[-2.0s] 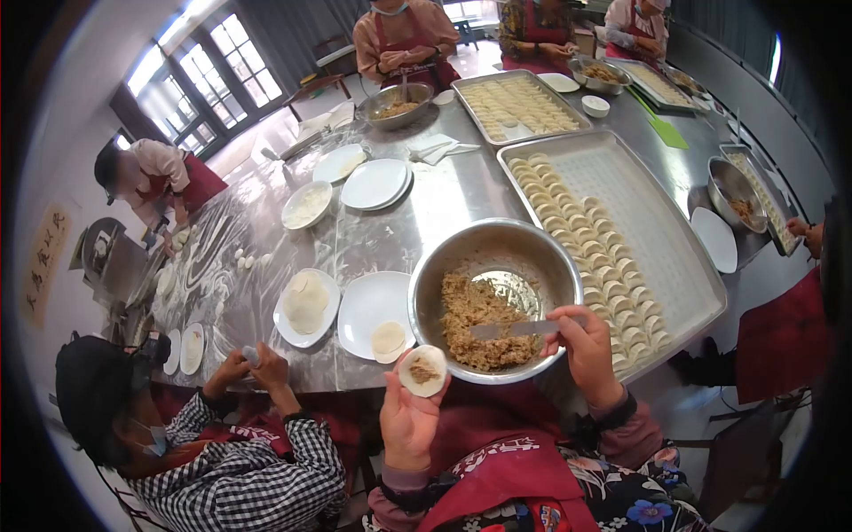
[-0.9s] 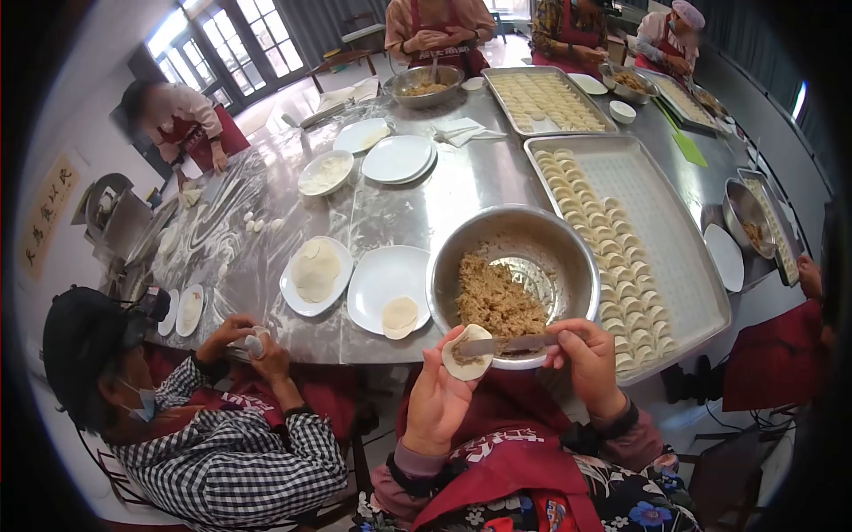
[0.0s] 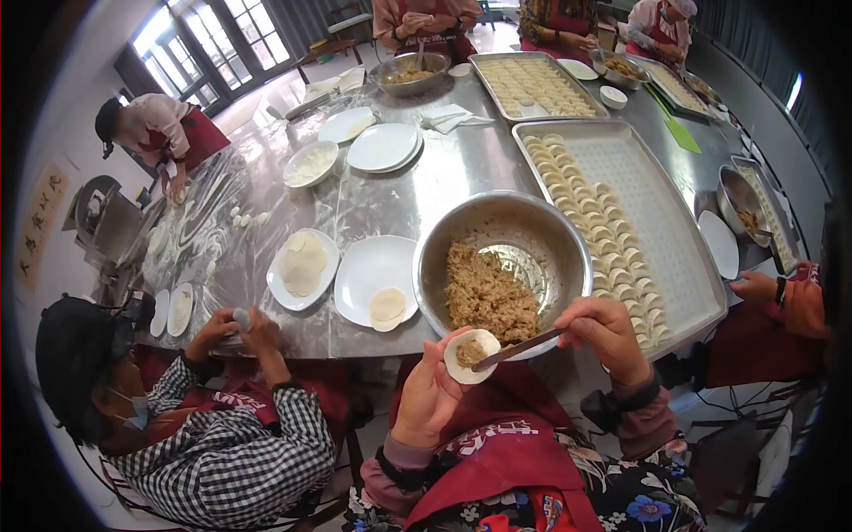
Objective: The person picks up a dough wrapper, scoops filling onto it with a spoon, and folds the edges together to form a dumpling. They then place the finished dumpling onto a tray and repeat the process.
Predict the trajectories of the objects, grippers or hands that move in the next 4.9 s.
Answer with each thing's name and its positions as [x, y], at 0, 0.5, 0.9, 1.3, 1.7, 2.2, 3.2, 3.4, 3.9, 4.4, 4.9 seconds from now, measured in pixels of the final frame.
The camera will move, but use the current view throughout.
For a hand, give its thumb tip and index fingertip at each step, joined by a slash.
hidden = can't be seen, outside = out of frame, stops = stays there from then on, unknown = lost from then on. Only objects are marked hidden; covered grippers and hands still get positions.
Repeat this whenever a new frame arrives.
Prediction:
round dumpling wrapper: [471, 356] [469, 357] [456, 353] [430, 346] [495, 354] [501, 354] [486, 348] [483, 353] [480, 358] [483, 356] [470, 366]
flat metal filling spoon: [516, 350] [523, 328] [532, 317] [552, 328] [557, 328] [564, 321] stops
left hand: [425, 340]/[467, 328] [430, 342]/[471, 331] [409, 343]/[450, 328] [382, 342]/[418, 322] [449, 339]/[490, 327] [511, 372]/[506, 332] [489, 362]/[483, 329] [488, 366]/[483, 335] [487, 368]/[487, 342] [488, 363]/[490, 338] [479, 370]/[477, 342]
right hand: [574, 321]/[560, 324] [577, 296]/[563, 300] [583, 291]/[573, 294] [583, 316]/[575, 313] [562, 348]/[561, 329] [516, 365]/[520, 357] [508, 354]/[513, 342] [506, 359]/[512, 346] [503, 360]/[507, 352] [504, 361]/[510, 352] [493, 364]/[494, 355]

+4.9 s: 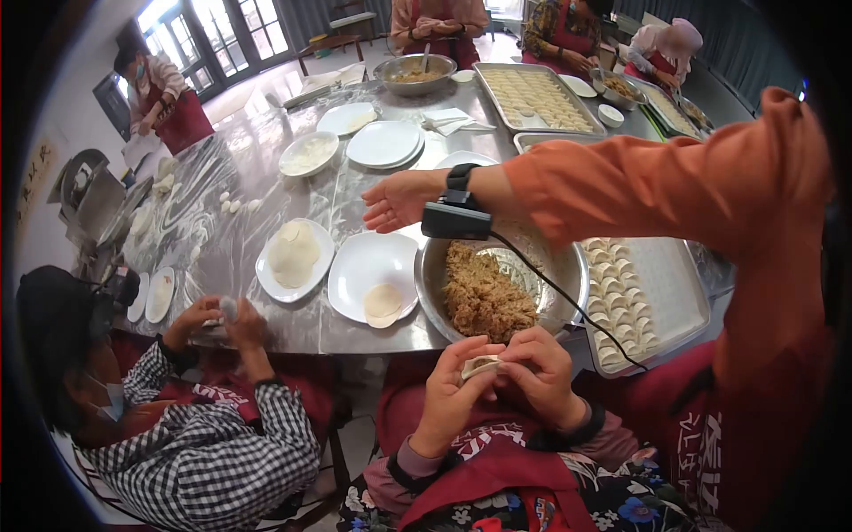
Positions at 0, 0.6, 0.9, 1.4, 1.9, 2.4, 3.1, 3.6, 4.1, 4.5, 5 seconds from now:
round dumpling wrapper: [481, 366] [439, 384] [427, 361] [409, 367] [434, 392] [479, 409] [537, 374] [544, 368] [591, 357] [627, 336] [631, 365]
left hand: [490, 370]/[489, 342] [450, 392]/[445, 359] [422, 369]/[411, 335] [421, 375]/[417, 348] [433, 396]/[432, 370] [482, 410]/[481, 378] [529, 381]/[529, 348] [541, 379]/[537, 343] [584, 366]/[576, 324] [616, 349]/[609, 311] [620, 373]/[623, 348]
right hand: [503, 364]/[506, 355] [452, 381]/[453, 373] [441, 362]/[444, 354] [420, 368]/[421, 361] [446, 396]/[448, 390] [494, 408]/[496, 400] [541, 374]/[550, 355] [553, 369]/[561, 362] [592, 359]/[597, 339] [629, 338]/[636, 314] [634, 365]/[638, 352]

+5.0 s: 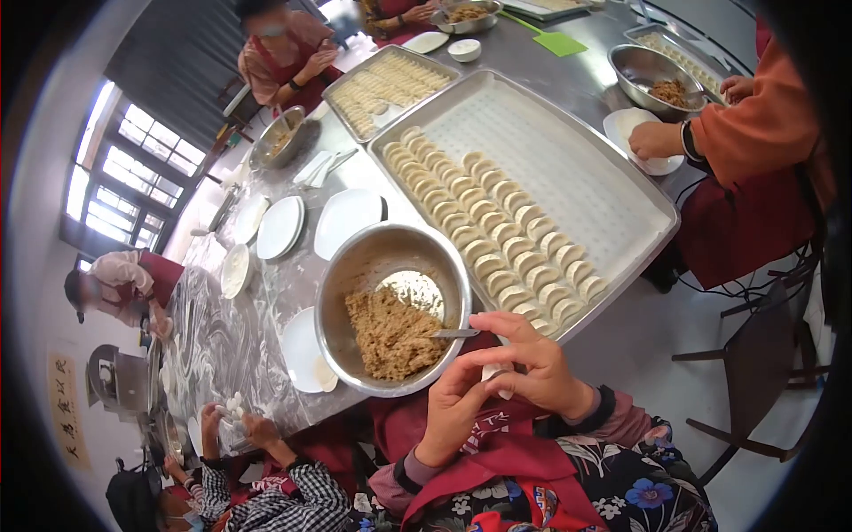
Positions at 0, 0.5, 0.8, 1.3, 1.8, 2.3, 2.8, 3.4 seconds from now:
round dumpling wrapper: [497, 374] [433, 401] [408, 381] [390, 379] [395, 386] [405, 387] [409, 385] [414, 382]
left hand: [494, 382]/[492, 350] [443, 413]/[430, 384] [404, 411]/[397, 376] [346, 390]/[378, 358] [344, 383]/[394, 353] [369, 371]/[408, 354] [365, 371]/[425, 356] [361, 369]/[420, 349]
right hand: [491, 377]/[481, 367] [435, 408]/[428, 402] [402, 395]/[392, 381] [388, 375]/[377, 356] [396, 383]/[383, 369] [404, 382]/[392, 376] [408, 396]/[402, 391] [419, 377]/[406, 369]

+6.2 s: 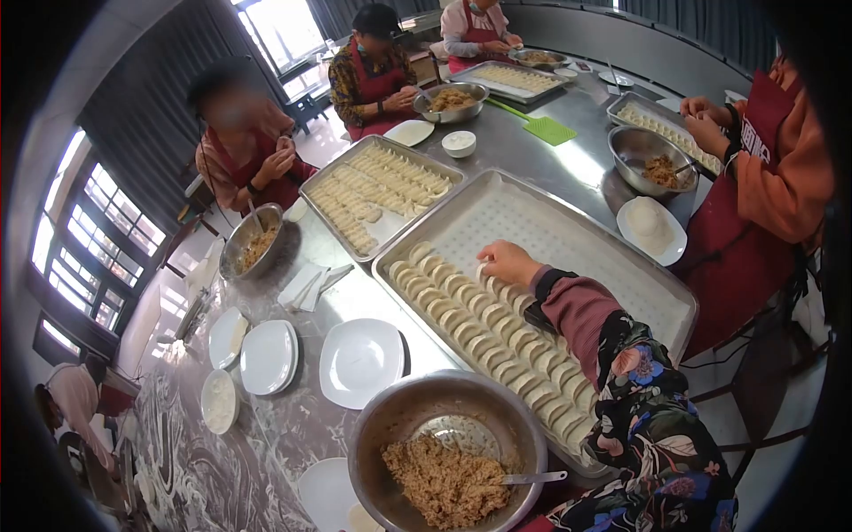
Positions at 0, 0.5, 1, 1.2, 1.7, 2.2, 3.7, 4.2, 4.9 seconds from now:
flat metal filling spoon: [530, 477] [530, 477] [530, 477] [530, 477] [528, 490] [511, 501] [509, 500] [514, 503] [510, 498]

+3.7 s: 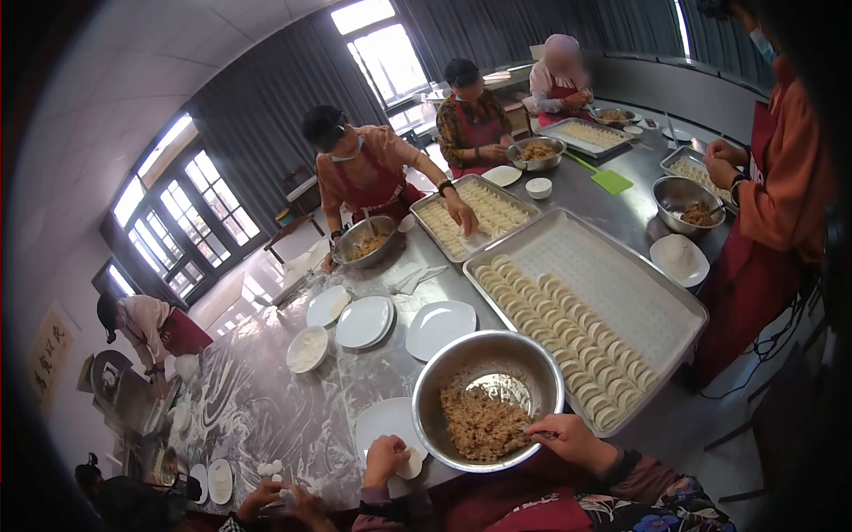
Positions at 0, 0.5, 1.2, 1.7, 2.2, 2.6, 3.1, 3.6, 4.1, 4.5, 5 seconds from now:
flat metal filling spoon: [530, 432] [533, 436] [531, 431] [528, 429] [530, 427] [524, 426] [526, 396] [510, 403] [536, 403] stops
round dumpling wrapper: [410, 462] [407, 455] [399, 452] [394, 457] [391, 450] [410, 455] [398, 466] [401, 470] [407, 469] [410, 467] [426, 468]
left hand: [407, 453]/[401, 447] [396, 447]/[390, 442] [386, 451]/[383, 451] [382, 457]/[381, 457] [384, 459]/[375, 447] [402, 462]/[392, 452] [393, 467]/[388, 454] [396, 472]/[392, 460] [391, 477]/[400, 460] [394, 476]/[402, 458] [406, 476]/[416, 458]
right hand: [535, 440]/[529, 431] [536, 438]/[530, 431] [534, 439]/[528, 432] [531, 439]/[526, 431] [530, 434]/[526, 426] [528, 428]/[523, 424] [539, 389]/[536, 387] [520, 398]/[519, 395] [549, 390]/[547, 389] [544, 397]/[539, 396] [545, 397]/[537, 398]

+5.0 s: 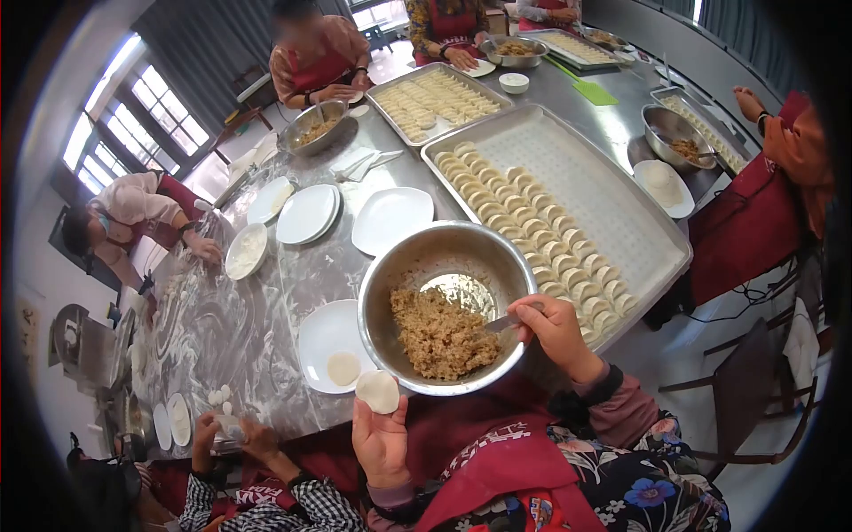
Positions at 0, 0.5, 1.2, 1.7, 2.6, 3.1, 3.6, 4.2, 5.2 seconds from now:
flat metal filling spoon: [505, 322] [497, 306] [437, 384] [435, 355] [491, 328] [510, 341] [506, 338] stops
round dumpling wrapper: [377, 391] [387, 389] [405, 361] [394, 367] [396, 376] [447, 374] [466, 377] [460, 388] [477, 374]
left hand: [354, 403]/[364, 379] [362, 401]/[375, 377] [357, 379]/[401, 341] [347, 381]/[386, 345] [346, 391]/[381, 359] [393, 376]/[436, 352] [446, 383]/[463, 356] [461, 403]/[450, 364] [478, 388]/[470, 360]
right hand: [520, 308]/[510, 309] [522, 286]/[510, 291] [481, 417]/[460, 408] [503, 350]/[487, 345] [536, 314]/[524, 311] [528, 344]/[522, 327] [481, 390]/[483, 383] [496, 366]/[490, 354] [496, 377]/[500, 360]

